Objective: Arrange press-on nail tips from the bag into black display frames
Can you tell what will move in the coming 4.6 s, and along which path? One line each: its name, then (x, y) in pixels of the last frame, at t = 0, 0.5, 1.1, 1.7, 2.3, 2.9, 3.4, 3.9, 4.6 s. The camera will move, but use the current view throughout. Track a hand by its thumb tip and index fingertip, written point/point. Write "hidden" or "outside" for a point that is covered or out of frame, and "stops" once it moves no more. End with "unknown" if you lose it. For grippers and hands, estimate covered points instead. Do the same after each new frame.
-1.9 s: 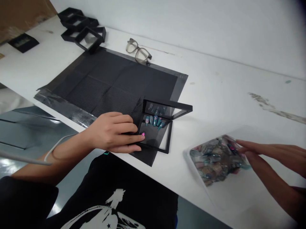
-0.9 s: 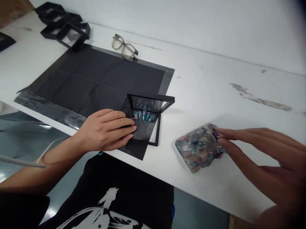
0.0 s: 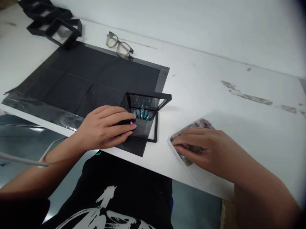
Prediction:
dark teal press-on nail tip: hidden hidden hidden hidden (232, 138) (237, 154) (246, 165) (183, 186) hidden
left hand: (128, 132)/(134, 127) (128, 131)/(134, 126) (128, 130)/(134, 126) (128, 130)/(133, 127) (127, 130)/(132, 127) (127, 130)/(132, 127) (126, 130)/(132, 127) (120, 131)/(124, 129) (126, 134)/(129, 127)
right hand: (178, 144)/(174, 147) (181, 147)/(176, 145) (186, 148)/(188, 150) (187, 144)/(192, 148) (228, 129)/(223, 140) (241, 147)/(234, 158) (254, 159)/(246, 155) (185, 173)/(187, 178) (140, 127)/(141, 129)

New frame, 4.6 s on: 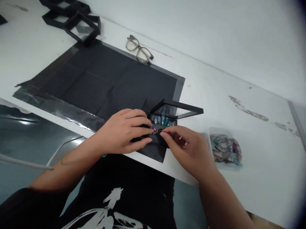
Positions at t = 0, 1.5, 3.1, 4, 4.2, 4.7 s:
left hand: (151, 140)/(151, 133) (150, 137)/(152, 130) (148, 152)/(154, 139) (145, 148)/(160, 132) (143, 150)/(156, 134) (145, 148)/(156, 136)
right hand: (163, 134)/(162, 135) (171, 139)/(163, 135) unknown

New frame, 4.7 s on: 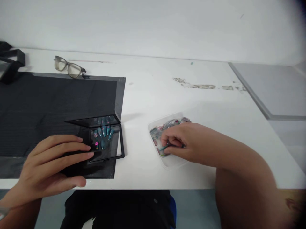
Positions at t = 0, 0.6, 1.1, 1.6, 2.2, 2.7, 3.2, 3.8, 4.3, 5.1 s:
slim blue press-on nail tip: (165, 147) (161, 142) (164, 138) (168, 140) (175, 146) (138, 162) (113, 173) (110, 148) (108, 147) (103, 159)
left hand: (86, 173)/(92, 155) (88, 171)/(92, 156) (88, 168)/(91, 156) (88, 169)/(91, 157) (88, 170)/(91, 156) (89, 165)/(89, 157) (88, 165)/(88, 159) (90, 160)/(92, 150) (93, 163)/(98, 147) (95, 164)/(98, 147)
right hand: (169, 147)/(169, 149) (168, 141)/(165, 143) (170, 142)/(171, 146) (171, 146)/(164, 147) (179, 143)/(166, 137) unknown

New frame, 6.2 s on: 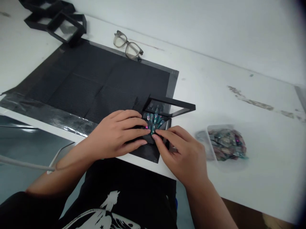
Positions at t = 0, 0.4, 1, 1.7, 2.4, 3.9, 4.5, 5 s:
slim blue press-on nail tip: (153, 130) (151, 132) (152, 132) (158, 135) hidden hidden hidden hidden
left hand: (144, 142)/(149, 131) (144, 141)/(148, 131) (146, 142)/(149, 130) (141, 140)/(151, 131) (207, 169)/(218, 153) (211, 163)/(217, 158) (211, 167)/(216, 162) (202, 167)/(206, 162)
right hand: (158, 136)/(156, 131) (157, 136)/(152, 127) (159, 135)/(153, 127) (161, 149)/(159, 138) (252, 137)/(255, 135) (245, 147)/(244, 151) (227, 144)/(229, 143) (206, 147)/(200, 149)

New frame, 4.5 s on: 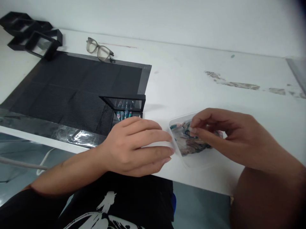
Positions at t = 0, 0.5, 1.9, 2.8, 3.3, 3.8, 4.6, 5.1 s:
clear plastic box of nail tips: (191, 137) (191, 137) (191, 137) (191, 137) (191, 137) (199, 112) (195, 113) (195, 113)
shiny turquoise press-on nail tip: hidden hidden (187, 134) (165, 181) (153, 177) (143, 196) (113, 172) (110, 179)
left hand: (166, 156)/(170, 150) (165, 157)/(170, 151) (167, 157)/(173, 152) (155, 191)/(155, 186) (149, 185)/(145, 161) unknown
right hand: (192, 131)/(194, 130) (178, 137)/(174, 140) (190, 136)/(190, 134) (188, 181)/(183, 152) (187, 170)/(175, 146) (204, 120)/(208, 113) (128, 128)/(136, 122) (130, 122)/(133, 114)

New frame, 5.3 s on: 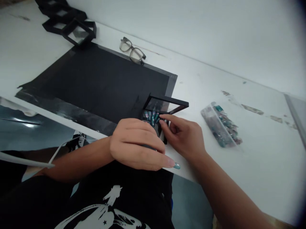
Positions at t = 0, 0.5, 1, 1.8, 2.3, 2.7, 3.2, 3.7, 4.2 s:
shiny turquoise press-on nail tip: (176, 166) (166, 149) (168, 149) (175, 149) (180, 152) (184, 156) (178, 152) (158, 127) (157, 127)
left hand: (170, 161)/(166, 162) (163, 148)/(158, 147) (163, 144)/(161, 146) (169, 142)/(170, 147) (175, 153)/(176, 150) (175, 151)/(173, 152) (171, 148)/(172, 149) (135, 121)/(140, 123) (142, 126)/(143, 124)
right hand: (162, 121)/(160, 117) (164, 122)/(161, 116) (158, 134)/(153, 129) (160, 134)/(153, 125) (169, 153)/(166, 149) (178, 161)/(177, 149) (172, 148)/(171, 141) (161, 131)/(158, 126) (159, 131)/(157, 123)

